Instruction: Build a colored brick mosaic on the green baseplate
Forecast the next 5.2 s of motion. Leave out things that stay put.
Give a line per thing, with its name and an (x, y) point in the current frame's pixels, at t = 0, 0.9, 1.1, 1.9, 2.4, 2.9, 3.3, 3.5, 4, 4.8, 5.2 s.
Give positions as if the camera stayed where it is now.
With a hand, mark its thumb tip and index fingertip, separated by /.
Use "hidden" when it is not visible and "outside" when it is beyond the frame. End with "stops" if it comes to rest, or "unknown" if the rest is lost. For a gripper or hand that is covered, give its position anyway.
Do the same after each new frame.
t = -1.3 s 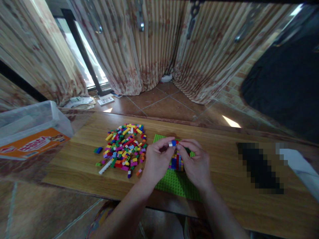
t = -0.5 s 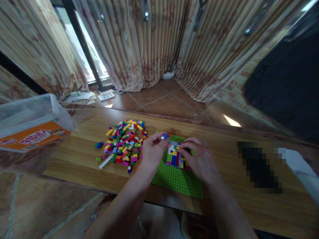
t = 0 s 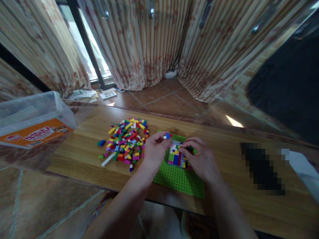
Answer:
small blue brick: (167, 136) (170, 137) (171, 138) (179, 140) (178, 140) hidden hidden hidden hidden hidden hidden
small white brick: (165, 137) (167, 138) (168, 139) (176, 141) (174, 138) hidden hidden hidden hidden hidden hidden
small red brick: hidden hidden hidden hidden (182, 139) (180, 141) (181, 142) (190, 145) (182, 147) hidden hidden
left hand: (173, 140)/(171, 134) (175, 142)/(174, 135) (176, 142)/(174, 136) (178, 144)/(182, 136) (179, 142)/(179, 135) (184, 141)/(180, 142) (181, 140)/(179, 141) (175, 136)/(172, 137) stops
right hand: (180, 147)/(181, 149) (180, 145)/(179, 143) (180, 145)/(179, 143) (184, 142)/(181, 141) (186, 141)/(182, 141) (182, 142)/(178, 143) (185, 143)/(181, 144) (190, 145)/(188, 148) (182, 146)/(183, 149) (183, 143)/(184, 145) (181, 144)/(183, 145)

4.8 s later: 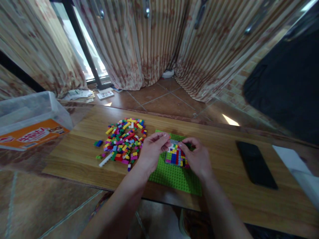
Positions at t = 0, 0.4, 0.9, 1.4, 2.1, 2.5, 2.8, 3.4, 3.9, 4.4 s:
small white brick: hidden hidden hidden (175, 145) (177, 147) (169, 141) (169, 141) (170, 142) hidden hidden
small orange brick: hidden hidden hidden (177, 141) (179, 143) (169, 137) (169, 137) (170, 138) (173, 141) (177, 144)
left hand: (172, 136)/(170, 138) (174, 136)/(172, 138) (177, 138)/(176, 141) (178, 138)/(174, 148) (178, 139)/(176, 146) (170, 132)/(165, 143) (169, 133)/(166, 143) (170, 134)/(167, 144) (174, 139)/(172, 147) (177, 140)/(173, 150)
right hand: (180, 142)/(182, 144) (179, 143)/(180, 144) (178, 143)/(175, 138) (178, 144)/(175, 144) (179, 144)/(177, 144) (185, 145)/(183, 144) (180, 148)/(181, 146) (180, 147)/(183, 146) (184, 144)/(182, 142) (178, 146)/(174, 147)

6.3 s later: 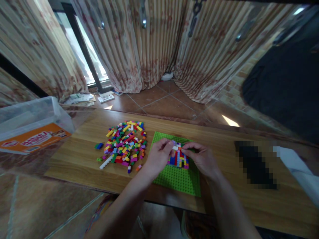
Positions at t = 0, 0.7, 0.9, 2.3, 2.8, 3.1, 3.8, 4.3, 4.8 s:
small white brick: hidden (178, 155) (175, 150) (178, 148) (182, 152) (185, 153) (192, 154) (188, 154) (188, 154)
left hand: (175, 142)/(173, 150) (183, 146)/(179, 156) (178, 142)/(174, 151) (180, 145)/(179, 146) (183, 148)/(183, 149) (185, 151)/(186, 151) (174, 140)/(175, 145) (169, 143)/(170, 143) (169, 145)/(170, 144)
right hand: (181, 149)/(183, 148) (181, 151)/(178, 148) (189, 147)/(187, 147) (186, 147)/(186, 142) (182, 156)/(180, 154) (183, 156)/(179, 156) (194, 155)/(192, 159) (186, 150)/(187, 156) (185, 151)/(187, 156)

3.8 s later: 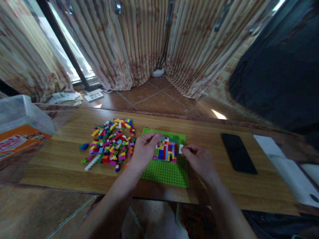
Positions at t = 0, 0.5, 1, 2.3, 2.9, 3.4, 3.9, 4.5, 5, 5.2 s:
green baseplate with brick mosaic: (164, 155) (164, 155) (164, 155) (164, 155) (164, 155) (164, 155) (164, 155) (164, 155) (169, 157) (174, 158)
small blue brick: hidden hidden hidden (165, 146) (172, 145) (172, 146) (173, 145) hidden hidden hidden
left hand: (161, 135)/(163, 140) (158, 140)/(160, 139) (158, 141)/(159, 141) (150, 126)/(164, 128) (143, 128)/(151, 130) (144, 127)/(152, 131) (149, 130)/(153, 133) (166, 144)/(161, 135) (166, 147)/(163, 144) (165, 147)/(164, 149)
right hand: (183, 149)/(181, 154) (175, 145)/(176, 150) (174, 145)/(176, 151) (166, 150)/(163, 147) (175, 146)/(173, 146) (174, 146)/(173, 144) (173, 145)/(175, 143) (178, 143)/(179, 139) (182, 140)/(176, 141) (183, 138)/(177, 138)

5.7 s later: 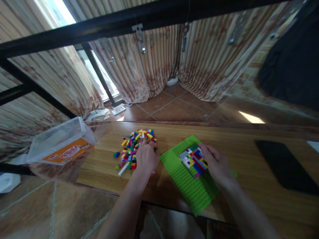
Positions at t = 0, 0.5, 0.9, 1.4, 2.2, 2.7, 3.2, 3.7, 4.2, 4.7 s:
small pale brick: hidden (166, 143) (192, 159) (199, 156) (198, 154) hidden hidden hidden hidden hidden
orange brick: (153, 172) (153, 172) (153, 172) (153, 172) (153, 172) (153, 172) (153, 172) (153, 172) (156, 163) hidden
left hand: (155, 150)/(157, 149) (167, 145)/(169, 144) (197, 160)/(196, 156) (177, 147)/(179, 146) (176, 149)/(179, 149) (176, 149)/(179, 149) (161, 142)/(163, 141) (146, 139)/(148, 140) (155, 142)/(157, 144) (180, 154)/(185, 154)
right hand: (201, 147)/(197, 147) (207, 145)/(202, 143) (193, 162)/(187, 158) (200, 156)/(201, 158) (200, 154)/(201, 156) (196, 149)/(196, 151) (196, 149)/(195, 152) (158, 179)/(151, 177) (158, 165)/(155, 166) (182, 154)/(180, 145)

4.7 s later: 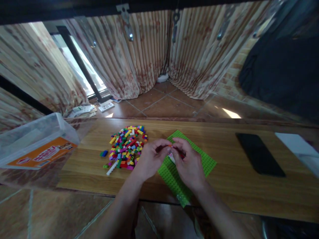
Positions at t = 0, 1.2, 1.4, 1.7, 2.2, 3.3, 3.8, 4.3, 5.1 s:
left hand: (170, 149)/(175, 149) (167, 142)/(169, 141) (166, 142)/(169, 141) (166, 142)/(169, 141) (167, 142)/(170, 142) (185, 151)/(187, 153) (185, 149)/(185, 150) (185, 149)/(186, 147) (183, 149)/(185, 145)
right hand: (172, 149)/(171, 140) (184, 149)/(182, 148) (184, 149)/(183, 147) (185, 149)/(182, 148) (183, 147)/(184, 147) (195, 147)/(190, 144) (192, 148)/(188, 146) (189, 150)/(186, 146) (187, 146)/(186, 146)

